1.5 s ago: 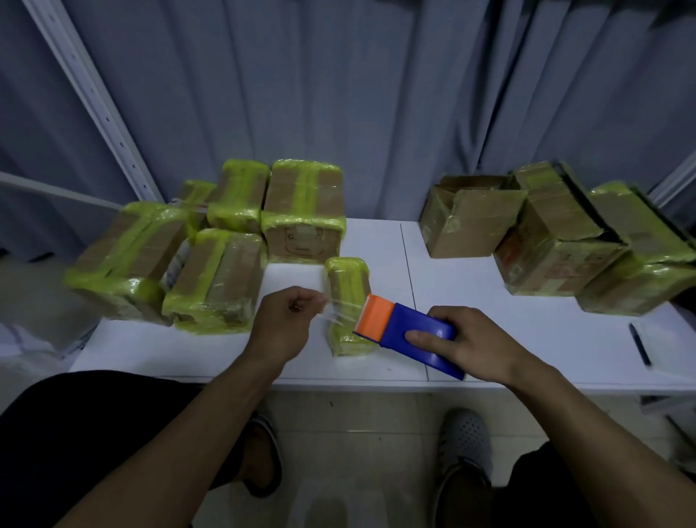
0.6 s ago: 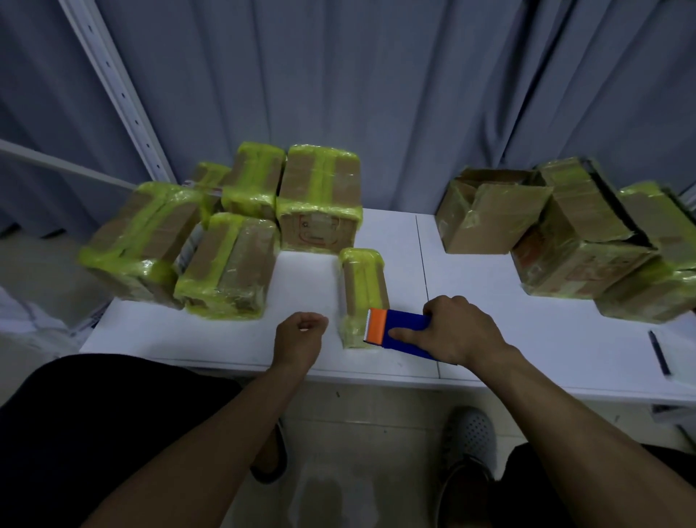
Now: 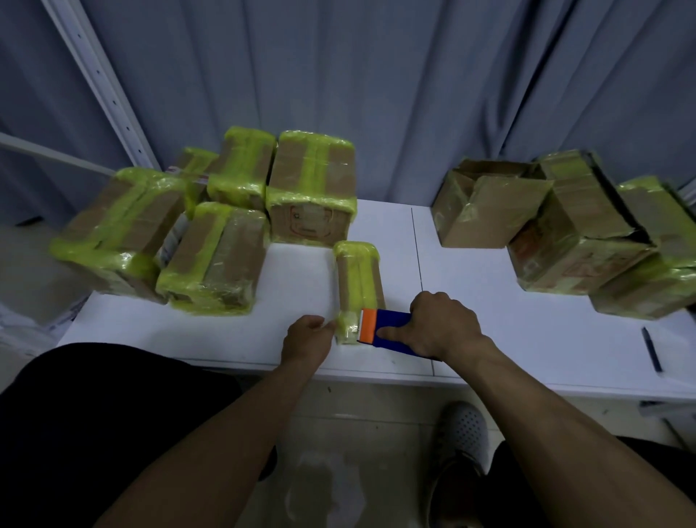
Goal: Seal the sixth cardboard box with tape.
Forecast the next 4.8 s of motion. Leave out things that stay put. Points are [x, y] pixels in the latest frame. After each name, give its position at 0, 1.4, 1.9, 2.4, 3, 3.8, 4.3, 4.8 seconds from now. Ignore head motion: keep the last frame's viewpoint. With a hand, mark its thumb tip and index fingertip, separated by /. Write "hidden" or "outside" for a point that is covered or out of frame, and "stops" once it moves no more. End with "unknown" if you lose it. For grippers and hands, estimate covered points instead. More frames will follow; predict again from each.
blue and orange tape dispenser: [396, 331] [402, 341] [419, 354] [416, 355] [444, 371] [456, 378] [425, 361] [414, 356]
small narrow yellow-taped box: [359, 290] [366, 292] [364, 303] [362, 303] [364, 304] [370, 306] [373, 302] [373, 300]
left hand: [333, 322]/[322, 319] [341, 339]/[348, 315] [340, 350]/[347, 329] [353, 353]/[361, 329] [347, 348]/[358, 330] [367, 345]/[365, 331] [376, 357]/[368, 332] [382, 354]/[369, 333]
right hand: [378, 333]/[416, 319] [388, 343]/[425, 340] [398, 355]/[436, 345] [397, 356]/[433, 348] [427, 371]/[462, 368] [440, 378]/[475, 375] [407, 361]/[444, 357] [402, 352]/[432, 342]

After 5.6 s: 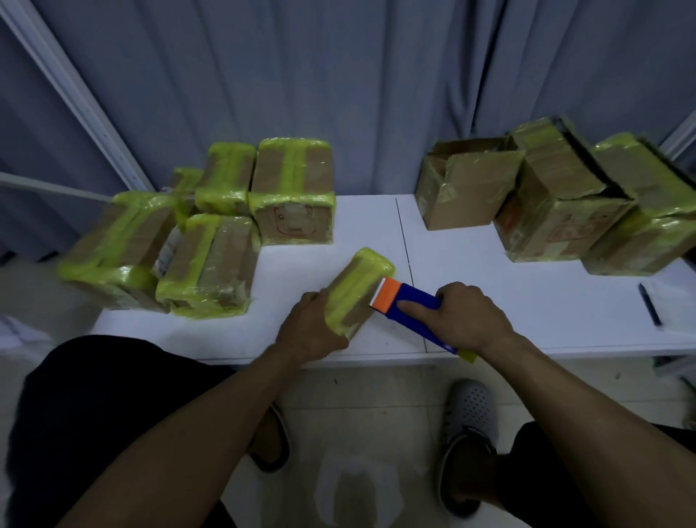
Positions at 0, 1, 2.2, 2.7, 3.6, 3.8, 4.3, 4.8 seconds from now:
blue and orange tape dispenser: [419, 311] [417, 315] [387, 384] [398, 366] [378, 339] [377, 336] [379, 335] [386, 334]
left hand: [354, 339]/[334, 299] [354, 342]/[348, 290] [329, 354]/[334, 354] [286, 329]/[289, 332] [316, 330]/[310, 328] [322, 326]/[323, 331] [323, 319]/[338, 322] [334, 317]/[332, 302]
right hand: [400, 301]/[439, 321] [401, 304]/[434, 324] [380, 378]/[404, 390] [380, 362]/[416, 364] [357, 350]/[400, 323] [357, 347]/[400, 321] [357, 344]/[400, 321] [365, 343]/[406, 321]

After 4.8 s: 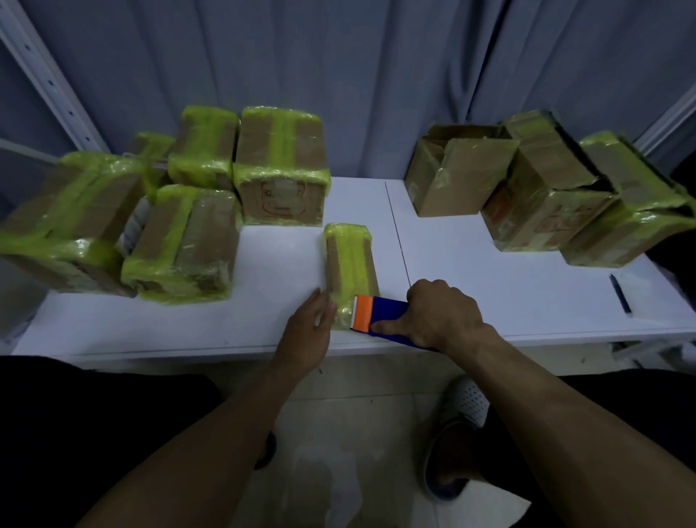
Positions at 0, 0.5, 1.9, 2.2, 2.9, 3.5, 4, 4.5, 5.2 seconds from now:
blue and orange tape dispenser: [391, 320] [394, 321] [405, 324] [416, 328] [433, 341] [402, 327] [397, 316] [383, 293] [362, 287]
small narrow yellow-taped box: [351, 274] [351, 271] [334, 268] [333, 271] [337, 277] [353, 286] [341, 283] [307, 286] [284, 273]
left hand: [333, 303]/[329, 287] [345, 323]/[346, 296] [319, 305]/[330, 298] [314, 309]/[333, 299] [329, 316]/[332, 312] [334, 317]/[343, 305] [326, 311]/[336, 303] [296, 307]/[302, 301] [301, 315]/[296, 258]
right hand: [371, 329]/[411, 306] [375, 328]/[410, 308] [390, 329]/[425, 318] [397, 335]/[433, 321] [413, 344]/[449, 336] [383, 332]/[425, 319] [377, 319]/[408, 297] [364, 296]/[400, 290] [340, 279]/[376, 287]

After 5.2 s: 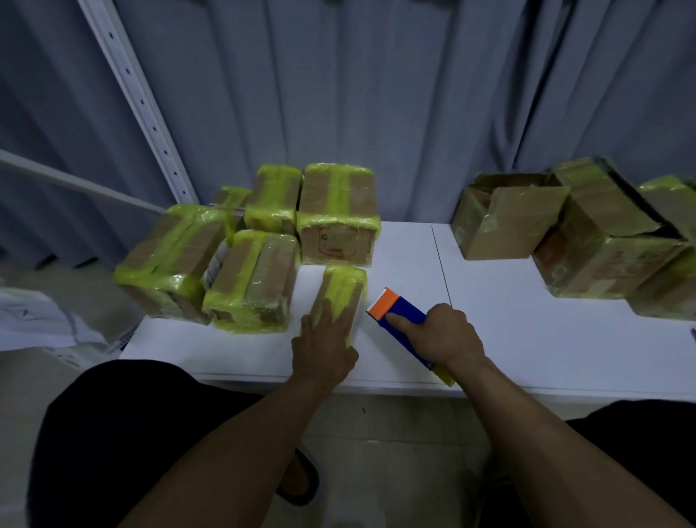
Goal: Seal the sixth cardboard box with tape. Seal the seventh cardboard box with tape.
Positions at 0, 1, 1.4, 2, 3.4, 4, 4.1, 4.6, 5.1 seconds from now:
blue and orange tape dispenser: [409, 326] [450, 275] [580, 236] [584, 233] [529, 228] [507, 229] [504, 231] [469, 262] [473, 246]
small narrow yellow-taped box: [336, 309] [314, 281] stops
plain brown cardboard box: [506, 217] [506, 217] [506, 217] [518, 213] [456, 296] [442, 301] [442, 300] [440, 320] [440, 317]
left hand: [351, 350]/[348, 296] [391, 290]/[393, 255] [508, 232]/[513, 199] [525, 198]/[516, 192] [425, 278]/[431, 260] [433, 286]/[427, 272] [441, 307]/[426, 275] [420, 334]/[422, 278] [433, 299]/[423, 280]
right hand: [388, 317]/[423, 327] [441, 242]/[456, 277] [590, 208]/[577, 245] [592, 211]/[583, 241] [535, 192]/[534, 234] [509, 206]/[521, 244] [502, 207]/[515, 245] [463, 235]/[479, 264] [466, 221]/[486, 253]

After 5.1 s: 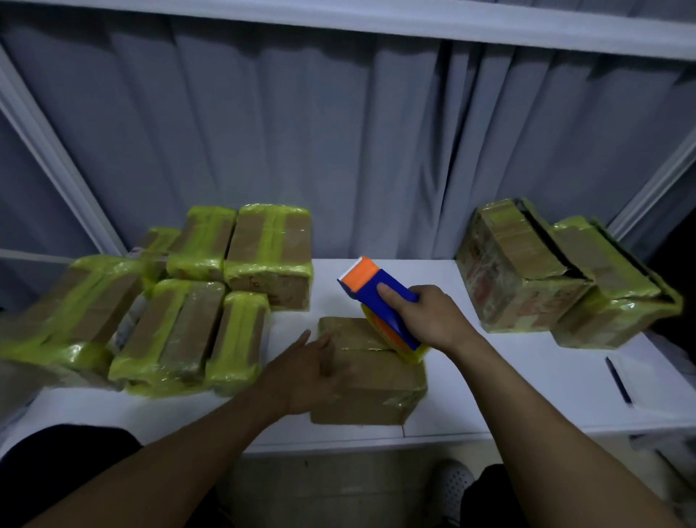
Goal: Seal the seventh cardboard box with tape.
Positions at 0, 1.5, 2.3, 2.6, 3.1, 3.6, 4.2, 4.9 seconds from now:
blue and orange tape dispenser: [387, 307] [381, 315] [375, 333] [373, 337] [375, 340] [374, 340] [383, 335] [393, 340]
left hand: [352, 361]/[348, 335] [269, 282]/[271, 290] [276, 327]/[268, 346] [287, 346]/[269, 350] [318, 358]/[293, 371] [317, 363]/[322, 355] [329, 345]/[338, 365] [322, 346]/[325, 356]
right hand: [379, 282]/[401, 314] [358, 293]/[385, 310] [339, 330]/[390, 310] [338, 340]/[386, 313] [337, 315]/[383, 317] [352, 310]/[379, 306] [370, 316]/[395, 307] [385, 314]/[407, 326]

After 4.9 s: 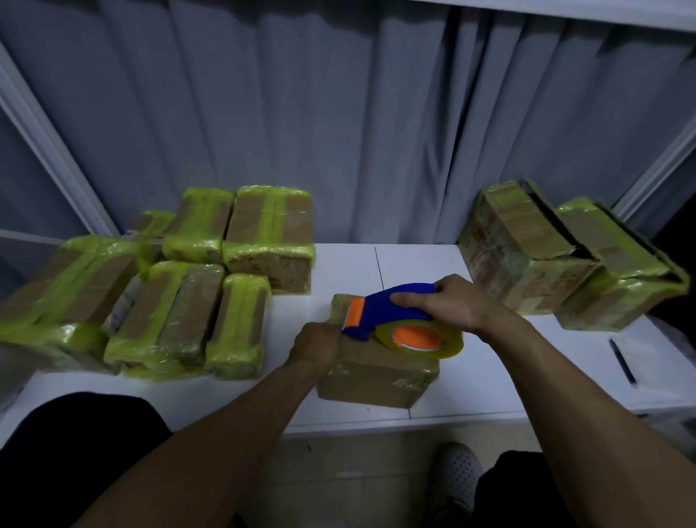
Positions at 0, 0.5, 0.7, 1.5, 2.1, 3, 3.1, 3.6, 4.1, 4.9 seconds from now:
blue and orange tape dispenser: [401, 319] [407, 316] [407, 315] [416, 320] [401, 318] [392, 322] [391, 321] [397, 322] [410, 330] [417, 328]
plain brown cardboard box: [377, 354] [377, 354] [381, 354] [367, 352] [354, 350] [328, 343] [328, 344] [327, 342] [329, 343] [322, 338]
left hand: [327, 328]/[329, 338] [336, 321]/[329, 298] [371, 363]/[353, 304] [350, 367]/[335, 309] [350, 365]/[337, 311] [306, 338]/[314, 296] [316, 345]/[324, 298] [353, 360]/[334, 309] [349, 357]/[335, 310] [353, 359]/[343, 313]
right hand: [394, 291]/[416, 305] [386, 294]/[413, 293] [387, 293]/[414, 295] [389, 299]/[423, 302] [375, 296]/[413, 296] [366, 295]/[397, 298] [365, 294]/[398, 296] [378, 296]/[411, 309] [388, 302]/[417, 310] [403, 302]/[426, 319]

